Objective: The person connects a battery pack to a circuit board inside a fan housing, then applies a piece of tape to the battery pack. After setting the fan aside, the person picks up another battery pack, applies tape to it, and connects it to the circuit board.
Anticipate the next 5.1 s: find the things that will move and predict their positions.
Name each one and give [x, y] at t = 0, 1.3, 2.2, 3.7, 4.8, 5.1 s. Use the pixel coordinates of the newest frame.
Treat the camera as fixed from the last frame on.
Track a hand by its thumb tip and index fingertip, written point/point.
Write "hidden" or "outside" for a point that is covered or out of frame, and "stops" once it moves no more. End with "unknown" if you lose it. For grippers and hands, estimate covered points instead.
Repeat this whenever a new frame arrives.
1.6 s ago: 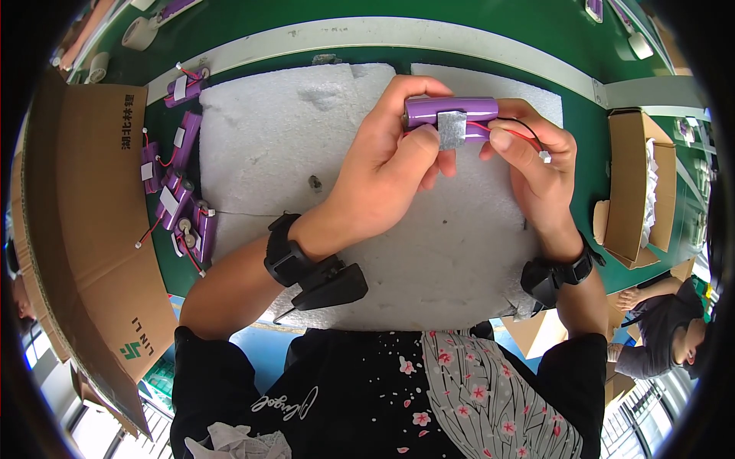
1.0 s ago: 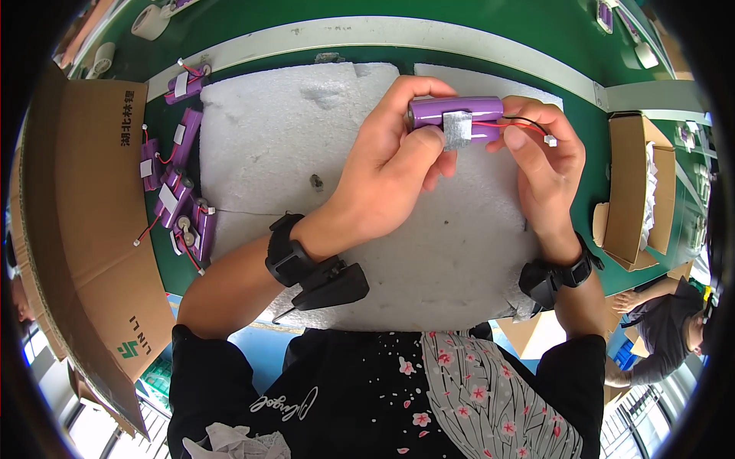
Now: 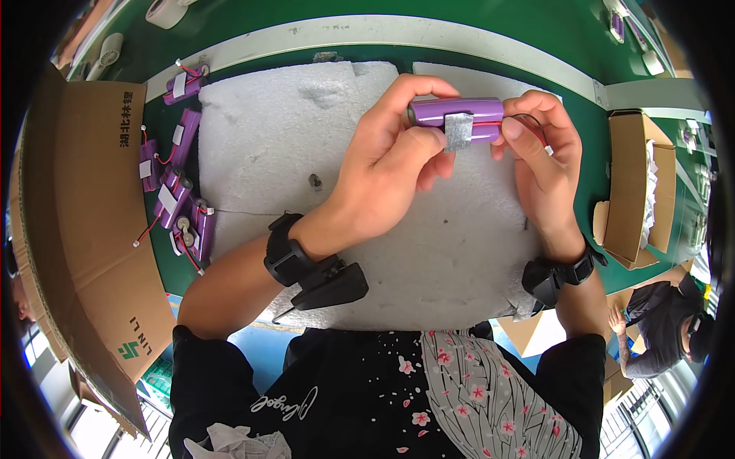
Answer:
right hand: [507, 126]/[509, 106] [499, 136]/[514, 118] [520, 135]/[529, 126] [505, 126]/[516, 117] [519, 135]/[527, 127] [508, 133]/[518, 131]

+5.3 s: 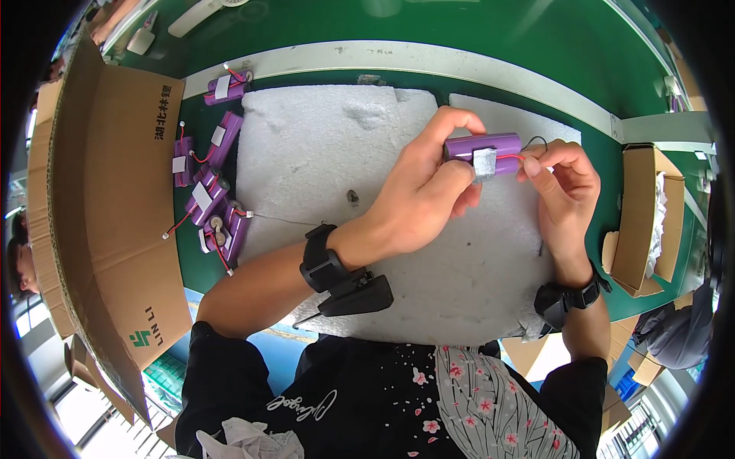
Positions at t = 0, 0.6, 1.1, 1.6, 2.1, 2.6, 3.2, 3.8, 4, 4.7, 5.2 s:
purple battery pack: [482, 155] [483, 155] [484, 156] [486, 160] [488, 156] [482, 149] [481, 147] [484, 151] [481, 150] [501, 151] [512, 158]
left hand: [460, 167]/[480, 138] [463, 166]/[489, 138] [461, 165]/[489, 136] [465, 171]/[490, 145] [466, 165]/[490, 137] [460, 161]/[484, 133] [460, 158]/[483, 133] [466, 162]/[486, 136] [462, 157]/[483, 132] [486, 164]/[502, 130] [515, 190]/[518, 143]
right hand: [528, 165]/[536, 161] [523, 167]/[533, 160] [532, 168]/[538, 160] [523, 168]/[538, 172] [531, 164]/[538, 162] [519, 155]/[525, 142] [522, 160]/[525, 148] [527, 155]/[527, 143] [542, 153]/[538, 146] [569, 142]/[561, 137] [551, 133]/[514, 126]

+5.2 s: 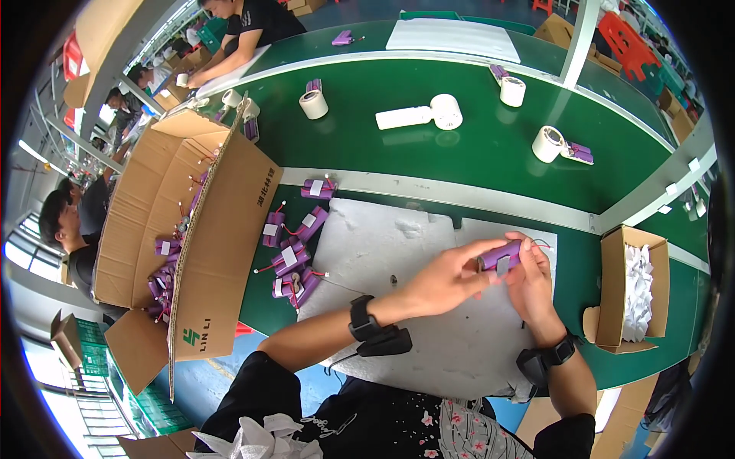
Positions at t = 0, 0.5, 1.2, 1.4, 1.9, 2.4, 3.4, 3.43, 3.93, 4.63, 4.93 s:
purple battery pack: [501, 257] [512, 277] [508, 294] [513, 299] [501, 298] [503, 298] [505, 298] [505, 298] [507, 298] [506, 301] [502, 306]
white handheld fan housing: [425, 115] [434, 118] [482, 270] [484, 272] [481, 268] [478, 270] [479, 262] [479, 262] [475, 270] stops
left hand: [497, 275]/[504, 247] [407, 130]/[409, 111] [464, 292]/[468, 266] [461, 297]/[471, 270] [455, 291]/[468, 283] [459, 293]/[475, 280] [479, 308]/[477, 295] [479, 307]/[476, 295] [468, 283]/[473, 283] stops
right hand: [530, 238]/[507, 236] [520, 233]/[506, 246] [484, 275]/[494, 260] [488, 281]/[497, 268] [479, 294]/[483, 281] [480, 296]/[479, 287] [489, 300]/[486, 286] [490, 299]/[487, 286] [482, 292]/[485, 282] stops

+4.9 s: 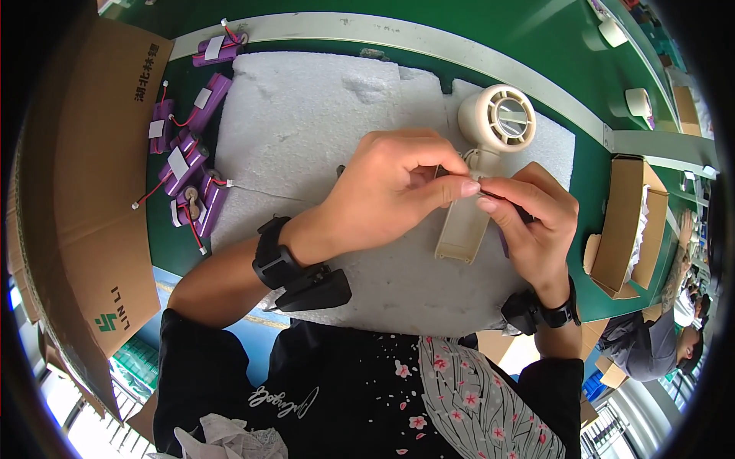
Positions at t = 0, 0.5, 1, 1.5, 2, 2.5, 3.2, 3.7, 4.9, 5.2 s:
purple battery pack: [512, 227] [512, 223] [509, 227] [509, 227] [507, 228] [507, 229] [511, 218] [510, 210] [520, 210] [519, 213]
small green circuit board: [443, 173] [446, 175] [455, 169] [461, 170] [461, 172] [462, 173] [465, 181] [475, 181] [478, 179] [475, 185]
left hand: [463, 190]/[459, 184] [451, 197]/[463, 178] [451, 196]/[476, 160] [450, 197]/[467, 165] [449, 200]/[467, 170] [449, 201]/[466, 172] [442, 199]/[480, 169] [441, 189]/[478, 164] [450, 201]/[478, 166] [454, 205]/[480, 167]
right hand: [478, 198]/[483, 182] [481, 191]/[482, 177] [479, 194]/[477, 179] [477, 190]/[478, 181] [478, 191]/[480, 182] [480, 191]/[479, 184] [470, 204]/[477, 192] [471, 195]/[494, 172] [481, 190]/[490, 168] [483, 196]/[489, 176]

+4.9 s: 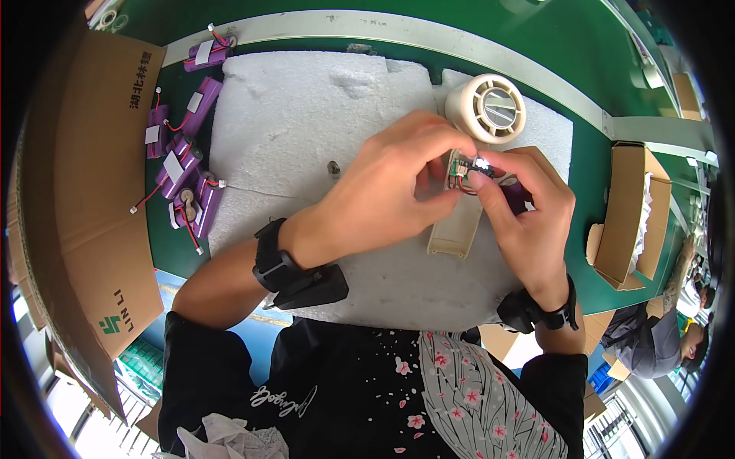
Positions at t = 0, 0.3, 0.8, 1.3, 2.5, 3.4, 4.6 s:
purple battery pack: [517, 199] [517, 203] [516, 203] [516, 204] [508, 220] [539, 161] [459, 214]
white handheld fan housing: [470, 163] [471, 162] [469, 162] [467, 162] [458, 149] [456, 141] [456, 148]
small green circuit board: [472, 168] [470, 174] [470, 173] [471, 171] [457, 160] [455, 156] [460, 158]
right hand: [476, 179]/[484, 156] [478, 185]/[484, 164] [480, 183]/[486, 162] [480, 181]/[487, 162] [506, 233]/[492, 187] [591, 177]/[497, 115] [466, 256]/[460, 189]

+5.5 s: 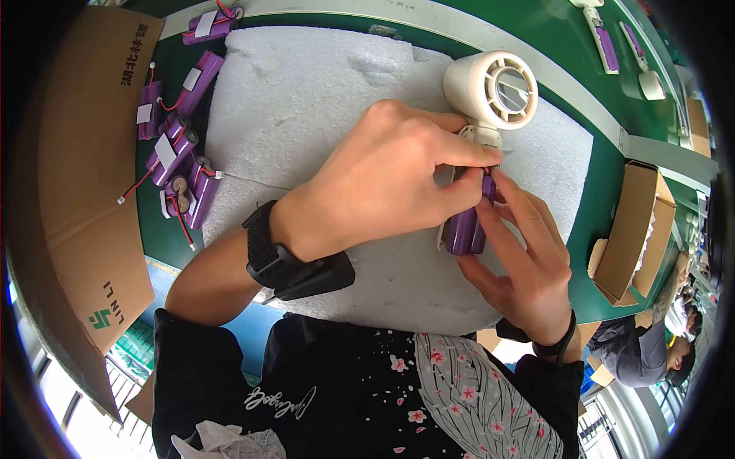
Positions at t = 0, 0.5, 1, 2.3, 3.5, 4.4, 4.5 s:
purple battery pack: [469, 215] [472, 218] [465, 217] [572, 26] stops
white handheld fan housing: [479, 151] [482, 155] [476, 165] [578, 13] stops
purple battery pack: [169, 153] [169, 153] [169, 153] hidden [487, 183] [510, 161] [538, 164]
white handheld fan housing: hidden hidden hidden hidden hidden outside [511, 69]
left hand: [463, 170]/[493, 154] [454, 195]/[489, 159] [461, 215]/[496, 175] [259, 172]/[255, 115] outside [475, 10]/[463, 7] [470, 92]/[474, 72]
right hand: [473, 252]/[480, 204] [467, 253]/[482, 208] [466, 215]/[487, 182] [512, 168]/[516, 147] [472, 194]/[500, 185] [505, 164]/[517, 161] [531, 151]/[535, 156]

